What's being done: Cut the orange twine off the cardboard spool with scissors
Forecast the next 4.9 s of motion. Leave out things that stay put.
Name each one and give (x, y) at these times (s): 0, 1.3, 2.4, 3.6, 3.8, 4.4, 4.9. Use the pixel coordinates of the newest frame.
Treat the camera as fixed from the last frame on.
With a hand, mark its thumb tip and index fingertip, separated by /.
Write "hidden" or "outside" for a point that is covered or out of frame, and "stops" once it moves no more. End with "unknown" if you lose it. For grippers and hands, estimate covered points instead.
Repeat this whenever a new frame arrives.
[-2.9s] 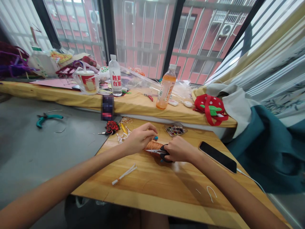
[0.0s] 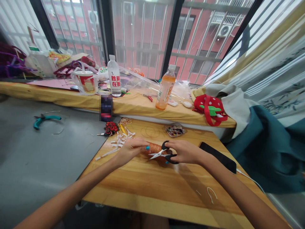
orange twine spool: (154, 150) (154, 150) (154, 150) (164, 153) (166, 159) (168, 162) (161, 162)
black-handled scissors: (163, 153) (171, 156) (165, 165) (177, 152) (177, 151) (178, 150) (189, 153)
left hand: (149, 147)/(151, 151) (162, 152)/(165, 158) (158, 116)/(160, 118) (144, 154)/(148, 145) (164, 170)/(169, 157) (171, 176)/(175, 159) (149, 150)/(151, 145)
right hand: (170, 158)/(167, 153) (179, 160)/(177, 155) (173, 168)/(175, 165) (175, 158)/(178, 155) (173, 159)/(174, 156) (173, 155)/(176, 156) (184, 154)/(178, 149)

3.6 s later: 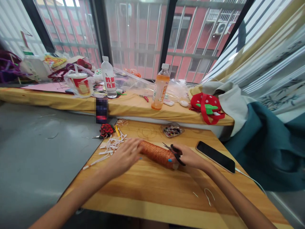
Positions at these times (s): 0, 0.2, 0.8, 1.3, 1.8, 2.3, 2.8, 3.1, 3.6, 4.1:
orange twine spool: (158, 155) (159, 161) (163, 163) (156, 163) (157, 162) (158, 163) (161, 165) (162, 167) (155, 168) (156, 169)
black-handled scissors: (173, 153) (173, 151) (174, 150) (184, 154) (181, 151) (177, 149) (176, 149) (176, 148) (180, 152) (177, 150)
left hand: (139, 156)/(144, 147) (160, 172)/(164, 158) (167, 178)/(170, 160) (143, 151)/(147, 146) (137, 165)/(144, 152) (147, 176)/(151, 162) (165, 156)/(166, 158) (166, 157)/(166, 160) (160, 156)/(164, 157) (160, 161)/(161, 163)
right hand: (171, 159)/(175, 156) (168, 160)/(170, 157) (169, 156)/(172, 156) (179, 154)/(174, 149) (178, 148)/(172, 151) (171, 147)/(169, 152) (171, 144)/(169, 150) (171, 143)/(169, 149) (173, 148)/(172, 152) (170, 147)/(170, 152)

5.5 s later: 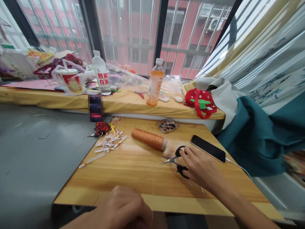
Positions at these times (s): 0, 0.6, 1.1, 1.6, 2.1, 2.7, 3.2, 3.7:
orange twine spool: (149, 139) (149, 139) (149, 139) (148, 138) (157, 143) (184, 135) (185, 137) (165, 138)
black-handled scissors: (176, 161) (163, 144) (161, 143) (166, 146) (181, 151) (215, 146) (215, 148) (189, 143)
left hand: (147, 223)/(147, 227) outside (134, 186)/(132, 196) (150, 100)/(151, 103) unknown
right hand: (184, 165)/(181, 155) (171, 143)/(168, 142) (166, 146)/(167, 143) (162, 148)/(165, 143) (169, 153)/(170, 146) (198, 145)/(206, 146) (198, 146)/(207, 149) (176, 144)/(184, 144)

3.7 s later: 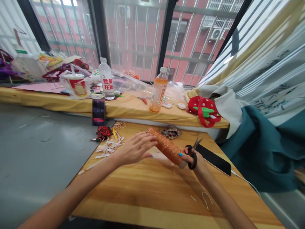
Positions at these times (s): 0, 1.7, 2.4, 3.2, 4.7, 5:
orange twine spool: (167, 148) (147, 161) (147, 161) (147, 161) (144, 171) (138, 171)
black-handled scissors: (193, 153) (150, 166) (151, 177) (175, 164) (161, 162) (154, 170)
left hand: (150, 152)/(155, 140) (159, 157)/(158, 161) (153, 120)/(154, 120) (134, 134)/(140, 134) (141, 153)/(143, 158) (142, 153)/(144, 158)
right hand: (179, 154)/(187, 154) (156, 160)/(153, 159) (159, 173)/(162, 174) (174, 164)/(179, 161) (160, 172)/(159, 160) (158, 179)/(159, 168)

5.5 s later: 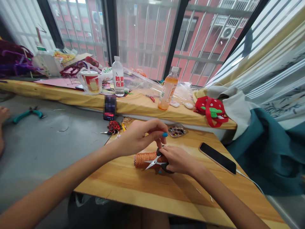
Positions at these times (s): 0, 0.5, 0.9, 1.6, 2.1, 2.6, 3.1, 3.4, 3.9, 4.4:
orange twine spool: (148, 160) (148, 160) (148, 160) (148, 160) (162, 156) (162, 156) (124, 148) stops
black-handled scissors: (157, 162) (157, 162) (160, 164) (167, 169) (185, 171) (186, 173) (176, 166) (160, 160) (148, 155) (142, 154)
left hand: (163, 133)/(165, 136) (167, 128)/(165, 129) (166, 117)/(166, 120) (155, 120)/(159, 121) (149, 168)/(151, 161) (152, 160)/(151, 160) (156, 149)/(154, 151) (161, 148)/(158, 151) (159, 140)/(154, 142) (167, 132)/(157, 134)
right hand: (165, 164)/(161, 157) (165, 161)/(163, 155) (167, 162)/(169, 164) (176, 170)/(177, 169) (185, 173)/(194, 173) (185, 176)/(194, 176) (177, 174)/(179, 162) (161, 167)/(163, 154) (144, 159)/(148, 149) (141, 164)/(146, 154)

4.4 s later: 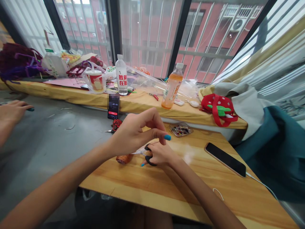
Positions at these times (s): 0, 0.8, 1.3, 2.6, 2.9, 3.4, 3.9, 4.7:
orange twine spool: (126, 155) (126, 155) (126, 155) (168, 173) (173, 171) (172, 168) (174, 164) (178, 158)
black-handled scissors: (145, 153) (141, 164) (155, 176) (189, 178) (188, 175) (188, 173) (183, 158) (179, 157)
left hand: (171, 132)/(160, 133) (167, 111)/(166, 111) unknown
right hand: (144, 164)/(149, 153) (145, 167)/(149, 164) (162, 178)/(163, 176) (186, 177)/(181, 165) (195, 178)/(184, 169) (194, 176)/(188, 171) (185, 165)/(182, 159) (183, 158)/(179, 154)

